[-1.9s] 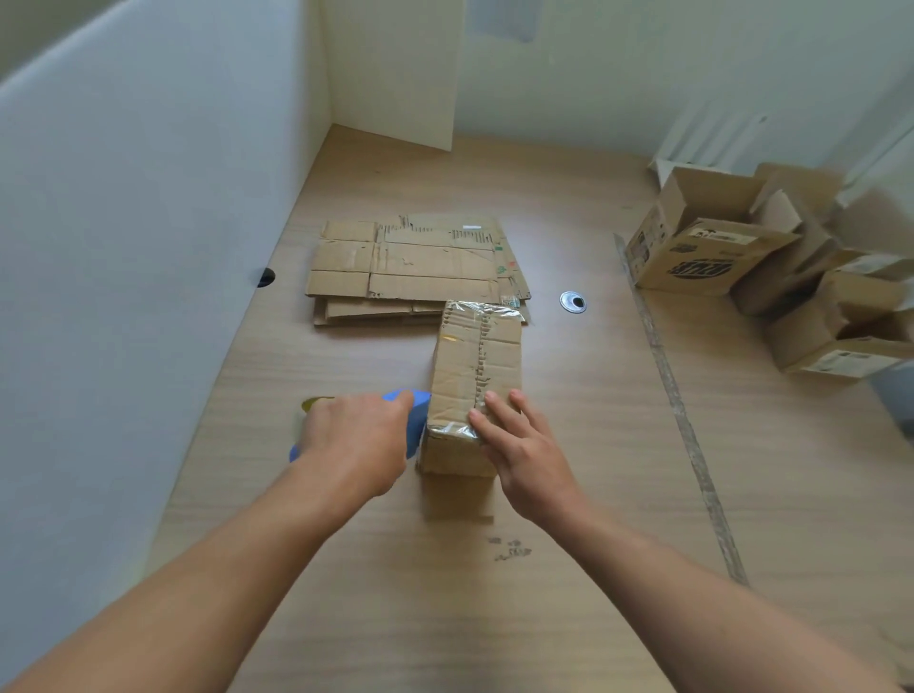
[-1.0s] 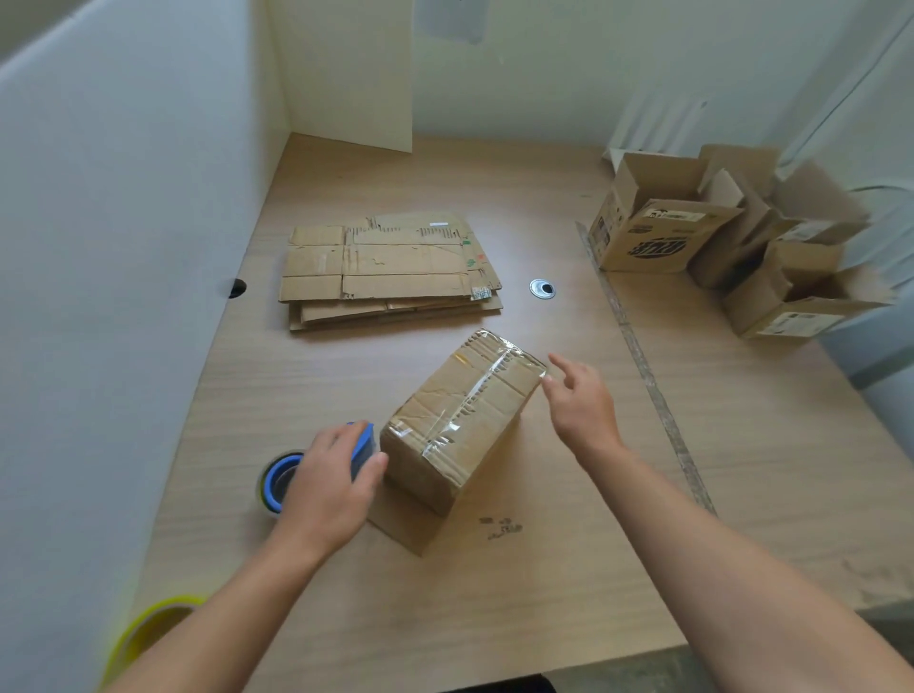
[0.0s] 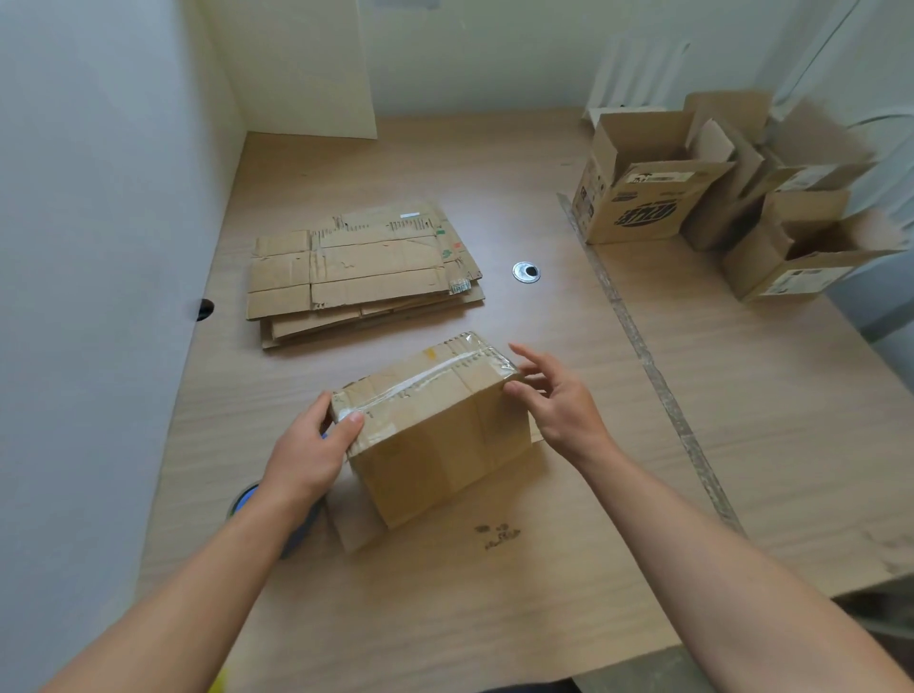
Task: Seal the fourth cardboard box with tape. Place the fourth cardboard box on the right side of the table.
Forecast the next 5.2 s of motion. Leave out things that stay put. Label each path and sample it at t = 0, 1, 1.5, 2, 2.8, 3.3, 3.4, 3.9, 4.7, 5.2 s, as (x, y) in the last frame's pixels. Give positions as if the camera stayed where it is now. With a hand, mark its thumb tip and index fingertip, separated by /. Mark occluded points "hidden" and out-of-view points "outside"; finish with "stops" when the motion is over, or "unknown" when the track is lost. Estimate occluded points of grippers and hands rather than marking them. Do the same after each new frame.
cardboard box with handwritten white label: (436, 429) (444, 427) (444, 444) (447, 450) (460, 441) (477, 406) (478, 408) (481, 395) (464, 430) (454, 422)
left hand: (357, 412)/(364, 400) (434, 428)/(352, 401) (372, 423)/(362, 406) (383, 431)/(355, 401) (384, 434)/(388, 418) (395, 443)/(380, 378) (403, 453)/(386, 378) (397, 433)/(384, 373) (359, 416)/(340, 369) (409, 455)/(421, 428)
right hand: (504, 386)/(506, 348) (463, 412)/(528, 410) (508, 398)/(527, 422) (522, 411)/(535, 384) (545, 403)/(562, 377) (538, 393)/(538, 390) (543, 387)/(536, 392) (554, 370)/(550, 368) (584, 397)/(589, 375) (518, 375)/(505, 346)

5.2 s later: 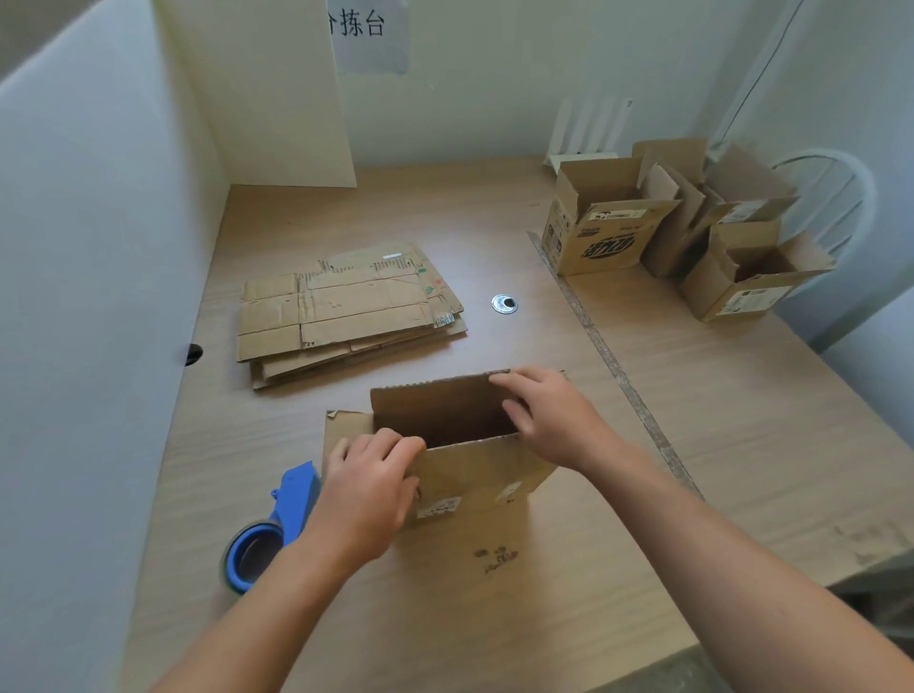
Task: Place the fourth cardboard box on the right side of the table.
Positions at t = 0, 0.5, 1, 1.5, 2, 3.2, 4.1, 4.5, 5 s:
cardboard box with handwritten white label: (450, 446) (453, 454) (459, 469) (455, 460) (460, 456) (625, 314) (616, 277) (625, 274) (630, 273)
left hand: (408, 481)/(418, 454) (434, 493)/(438, 493) (416, 535)/(409, 511) (405, 504)/(397, 489) (394, 492)/(382, 454) (599, 314)/(581, 298) (602, 289)/(588, 277) (578, 297)/(564, 285) (573, 296)/(560, 284)
right hand: (506, 397)/(492, 372) (483, 398)/(477, 374) (476, 395)/(482, 396) (489, 400)/(492, 394) (454, 529)/(460, 491) (655, 339)/(653, 321) (661, 291)/(647, 275) (645, 302)/(634, 279) (648, 257)/(646, 272)

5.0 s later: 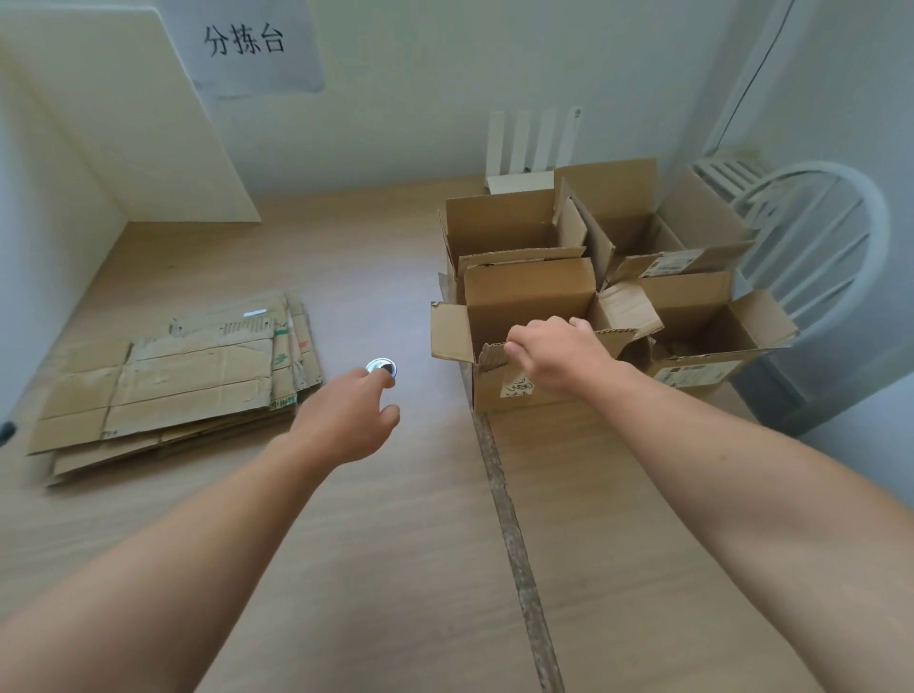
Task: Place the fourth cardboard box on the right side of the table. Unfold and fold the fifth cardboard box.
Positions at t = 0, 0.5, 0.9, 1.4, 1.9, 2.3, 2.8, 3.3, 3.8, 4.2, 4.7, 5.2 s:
plain cardboard box with torn flap: (160, 383) (160, 383) (168, 381) (201, 386) (215, 401) (222, 434) (221, 633) (213, 667) (213, 661) (223, 656) stops
left hand: (392, 397)/(390, 374) (297, 401)/(297, 384) (131, 414)/(136, 398) (81, 413)/(49, 401) (86, 420)/(62, 413) (32, 494)/(54, 423) outside outside outside outside outside/(21, 607) outside
right hand: (508, 340)/(514, 355) (357, 369)/(370, 360) (251, 381)/(273, 379) (240, 354)/(274, 346) (249, 362)/(279, 362) (268, 414)/(292, 398) (260, 635)/(297, 557) outside/(260, 658) outside/(249, 691) (271, 686)/(309, 596) (270, 686)/(313, 594) (263, 692)/(268, 634)

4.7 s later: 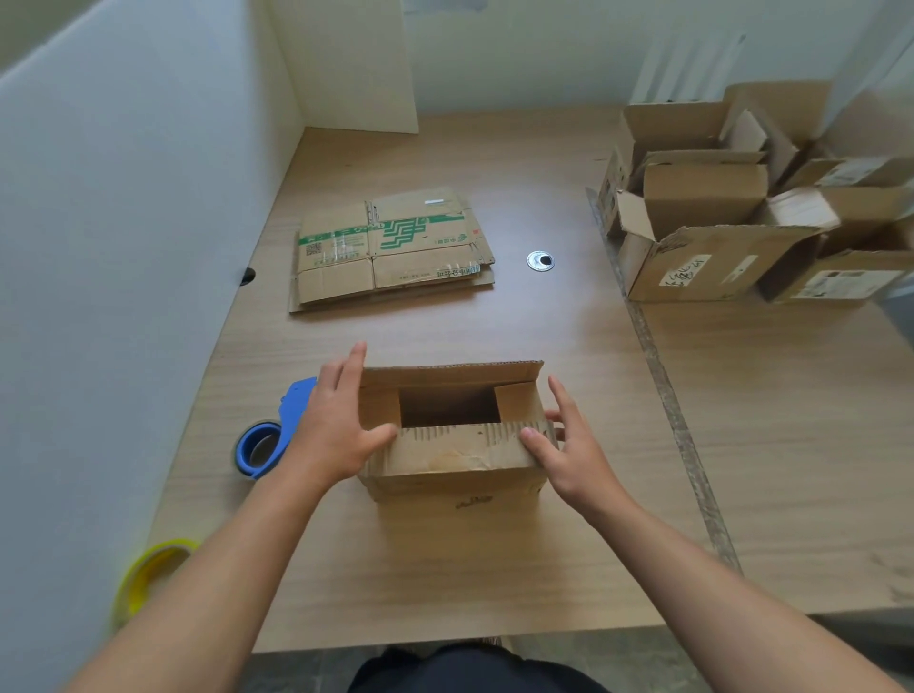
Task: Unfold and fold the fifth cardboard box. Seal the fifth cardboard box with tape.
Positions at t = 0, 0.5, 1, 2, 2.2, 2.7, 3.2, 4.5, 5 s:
blue tape dispenser: (278, 433) (278, 433) (278, 433) (278, 433) (278, 433) (278, 433) (300, 420) (374, 443) (414, 450)
plain cardboard box with torn flap: (453, 433) (443, 441) (435, 438) (428, 413) (430, 427) (449, 451) (417, 447) (453, 450) (497, 454)
left hand: (393, 424)/(363, 341) (387, 452)/(382, 423) (372, 432)/(374, 408) (379, 416)/(372, 383) (382, 430)/(378, 400) (397, 471)/(381, 426) (305, 443)/(289, 399) (373, 470)/(390, 418) (425, 472)/(442, 442)
right hand: (522, 425)/(549, 373) (516, 428)/(512, 398) (455, 461)/(457, 395) (447, 440)/(452, 383) (455, 455)/(457, 400) (460, 484)/(462, 432) (429, 472)/(424, 442) (461, 434)/(454, 395) (471, 437)/(466, 442)

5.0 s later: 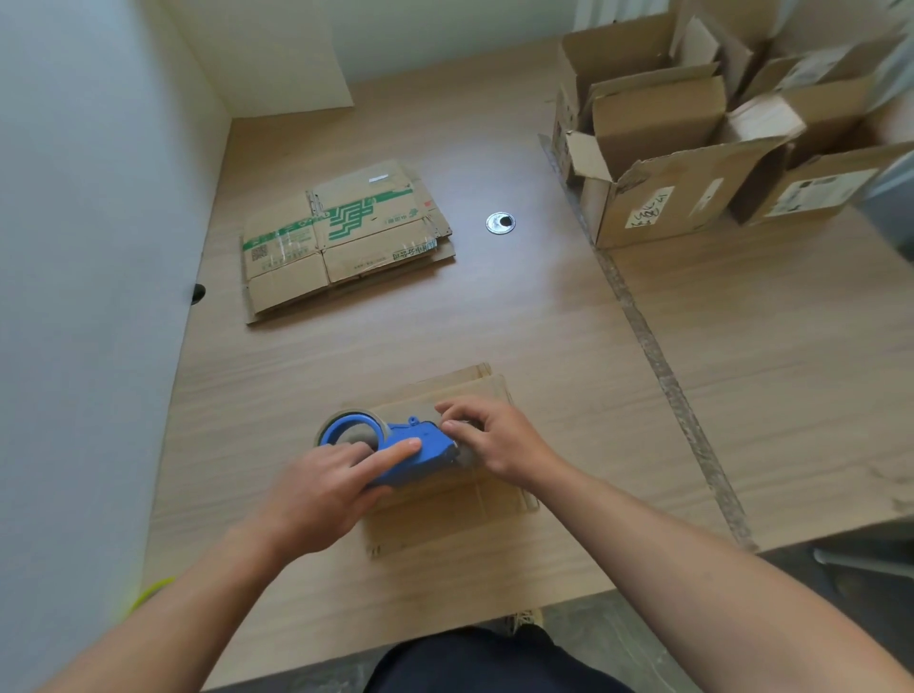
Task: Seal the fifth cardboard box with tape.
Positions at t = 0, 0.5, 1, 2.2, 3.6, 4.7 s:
blue tape dispenser: (393, 447) (397, 444) (419, 445) (424, 438) (208, 489) (306, 502)
plain cardboard box with torn flap: (443, 460) (443, 460) (443, 460) (465, 461) (406, 452) (425, 425)
left hand: (396, 476)/(412, 440) (394, 474)/(413, 421) (414, 467)/(433, 419) (418, 451)/(445, 404) (210, 481)/(258, 437) (314, 486)/(339, 463)
right hand: (446, 426)/(442, 432) (491, 404)/(488, 415) (568, 399)/(570, 411) (518, 404)/(541, 425) (508, 401)/(530, 431) (414, 456)/(433, 404)

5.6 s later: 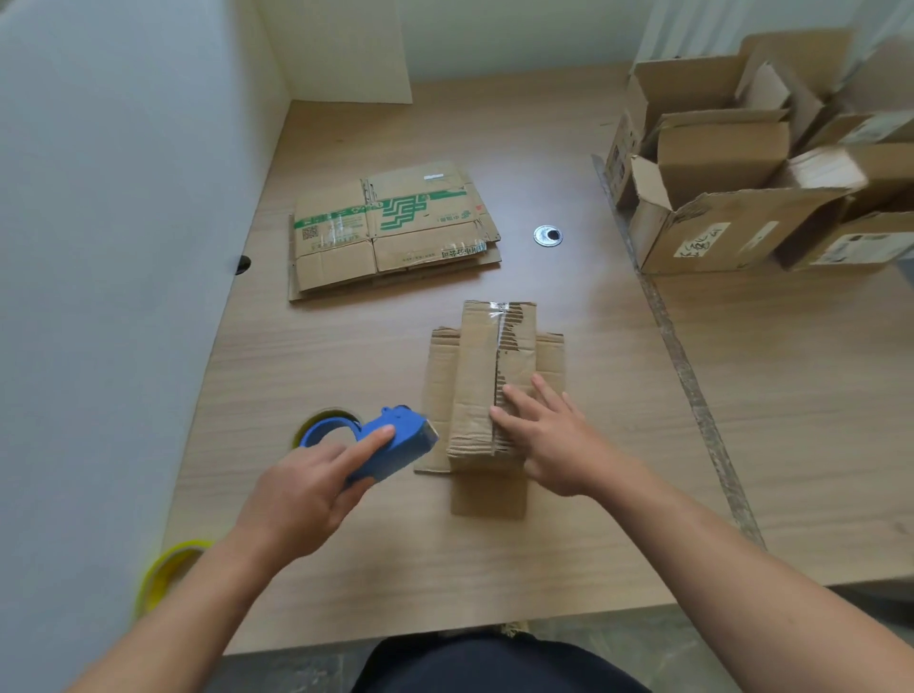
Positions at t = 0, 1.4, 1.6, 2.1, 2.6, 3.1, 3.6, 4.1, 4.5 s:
blue tape dispenser: (374, 444) (385, 482) (394, 473) (393, 458) (395, 455) (395, 454) (396, 453) (390, 453) (382, 454)
plain cardboard box with torn flap: (491, 393) (500, 391) (500, 391) (500, 391) (500, 391) (500, 391) (491, 384) (474, 370) (470, 366)
left hand: (369, 478)/(387, 424) (369, 491)/(409, 434) (381, 477)/(424, 422) (400, 447)/(438, 417) (401, 444)/(438, 422) (399, 444)/(437, 422) (402, 443)/(438, 419) (392, 448)/(430, 414) (378, 451)/(410, 408)
right hand: (524, 455)/(489, 403) (544, 427)/(557, 439) (555, 428)/(563, 444) (543, 442)/(551, 464) (530, 443)/(531, 463) (536, 453)/(536, 461) (519, 451)/(532, 452) (466, 442)/(458, 401) (468, 445)/(460, 408)

